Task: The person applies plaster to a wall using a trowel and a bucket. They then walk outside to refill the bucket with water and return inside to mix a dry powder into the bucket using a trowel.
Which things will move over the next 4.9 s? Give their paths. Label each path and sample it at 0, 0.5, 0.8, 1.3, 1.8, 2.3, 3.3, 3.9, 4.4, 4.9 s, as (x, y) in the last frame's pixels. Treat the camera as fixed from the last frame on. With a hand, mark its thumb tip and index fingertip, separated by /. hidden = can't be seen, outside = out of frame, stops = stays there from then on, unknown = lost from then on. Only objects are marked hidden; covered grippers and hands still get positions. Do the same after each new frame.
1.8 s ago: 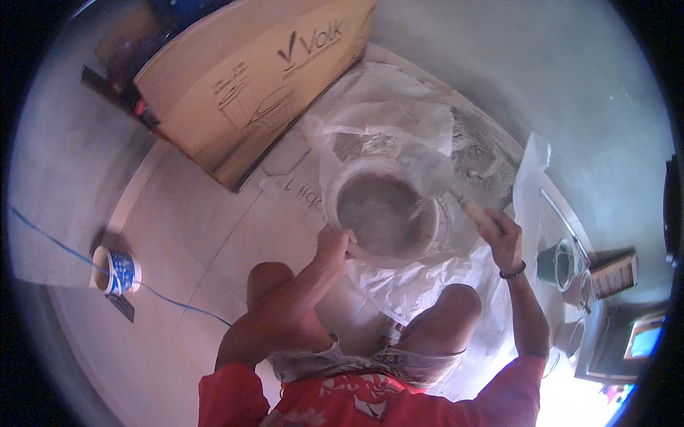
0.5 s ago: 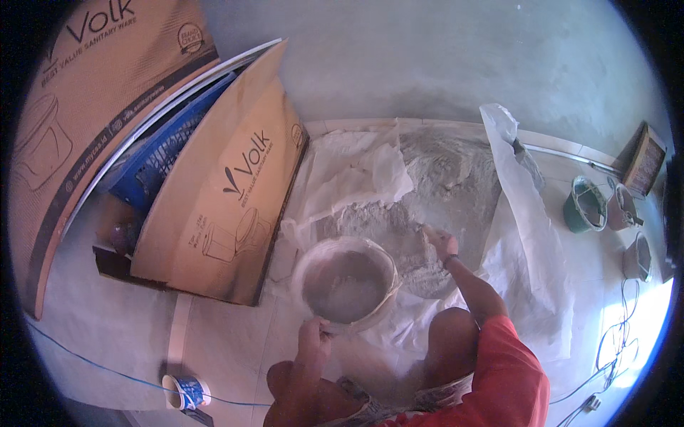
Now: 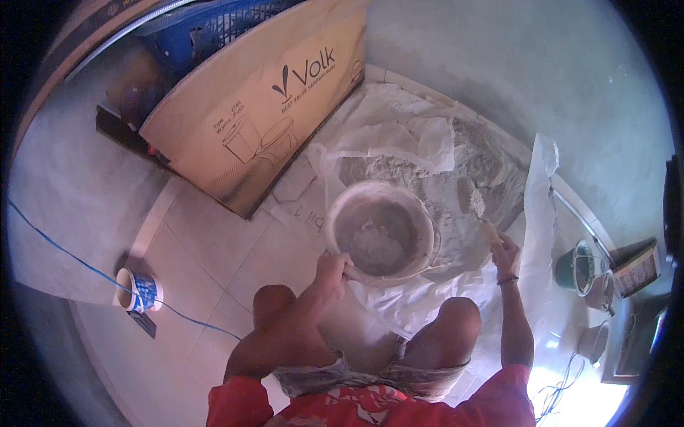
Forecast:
cement-stained pale bucket with wire handle: (378, 232) (389, 234) (393, 231) (391, 234) (376, 230) (355, 227) (381, 227) (396, 241) (396, 247) (397, 241)
wooden-handled trowel: (481, 216) (467, 231) (421, 232) (431, 222) (484, 207) (475, 214) (479, 210) (485, 225) (436, 241) (438, 239)
left hand: (350, 262)/(345, 249) (363, 259)/(359, 250) (368, 260)/(364, 250) (366, 260)/(362, 250) (354, 259)/(350, 250) (326, 267)/(324, 258) (352, 260)/(347, 247) (363, 260)/(363, 251) (360, 268)/(359, 259) (360, 265)/(361, 253)
right hand: (494, 242)/(497, 235) (504, 243)/(501, 231) (463, 217)/(457, 219) (478, 206)/(475, 209) (498, 229)/(498, 218) (478, 234)/(483, 228) (485, 233)/(487, 226) (506, 241)/(502, 226) (488, 250)/(472, 240) (483, 259)/(472, 244)

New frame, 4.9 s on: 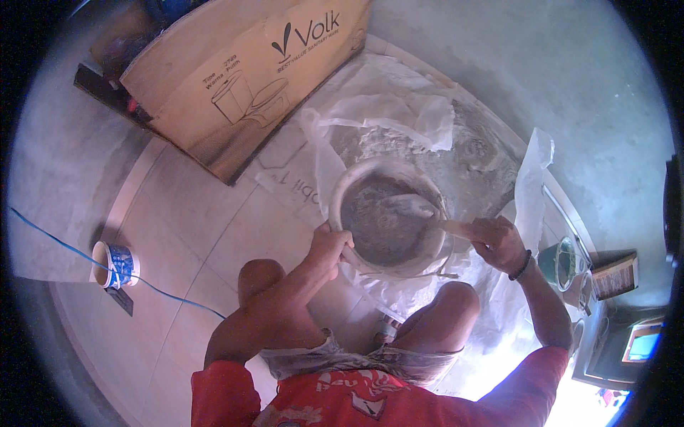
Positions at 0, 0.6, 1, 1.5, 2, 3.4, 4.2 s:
cement-stained pale bucket with wire handle: (389, 217) (383, 220) (387, 223) (386, 222) (381, 216) (352, 193) (365, 199)
wooden-handled trowel: (433, 218) (437, 221) (427, 238) (435, 193) (435, 218) (465, 200) (466, 199)
left hand: (349, 241)/(349, 228) (347, 244)/(346, 230) (349, 246)/(349, 232) (347, 247)/(347, 233) (344, 243)/(343, 230) (312, 228)/(312, 214) (331, 229)/(327, 217)
right hand: (477, 242)/(468, 226) (497, 234)/(484, 217) (474, 234)/(461, 222) (485, 214)/(477, 195) (482, 228)/(463, 214) (468, 223)/(474, 217) (479, 225)/(479, 219)

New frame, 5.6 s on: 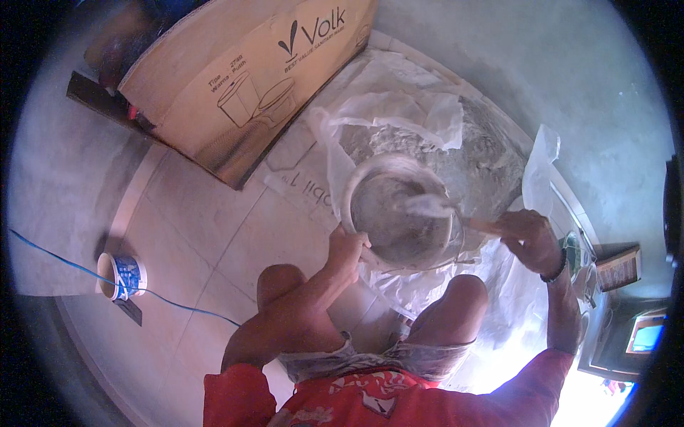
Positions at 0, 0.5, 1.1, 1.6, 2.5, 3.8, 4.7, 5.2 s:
cement-stained pale bucket with wire handle: (399, 211) (387, 208) (439, 235) hidden hidden outside outside outside
wooden-handled trowel: (454, 216) (465, 215) (566, 239) hidden hidden hidden hidden hidden
left hand: (368, 240)/(363, 226) (372, 241)/(370, 230) (336, 281)/(339, 273) (595, 375)/(575, 365) (501, 320)/(474, 307) (599, 324)/(592, 316) (597, 370)/(596, 366) (608, 374)/(608, 374)
right hand: (510, 238)/(501, 219) (486, 239)/(490, 230) (545, 276)/(524, 267) unknown

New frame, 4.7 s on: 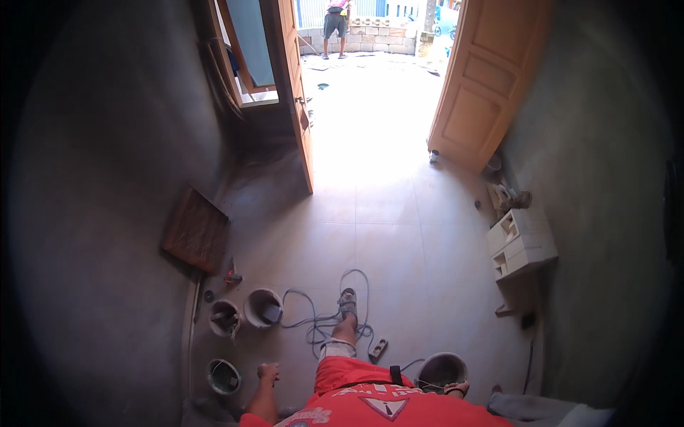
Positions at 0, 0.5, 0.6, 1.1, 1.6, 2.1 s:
cement-stained pale bucket with wire handle: (441, 375) (431, 311) (434, 300) (433, 240) (440, 189) (431, 163)
left hand: (274, 366)/(271, 369) (276, 275)/(275, 278) (285, 245)/(285, 247) (316, 213)/(318, 215) (331, 171)/(332, 174) (331, 126)/(332, 129)
right hand: (467, 383)/(454, 382) (467, 298)/(455, 298) (466, 285)/(454, 286) (455, 222)/(446, 223) (454, 183)/(446, 185) (454, 163)/(448, 164)

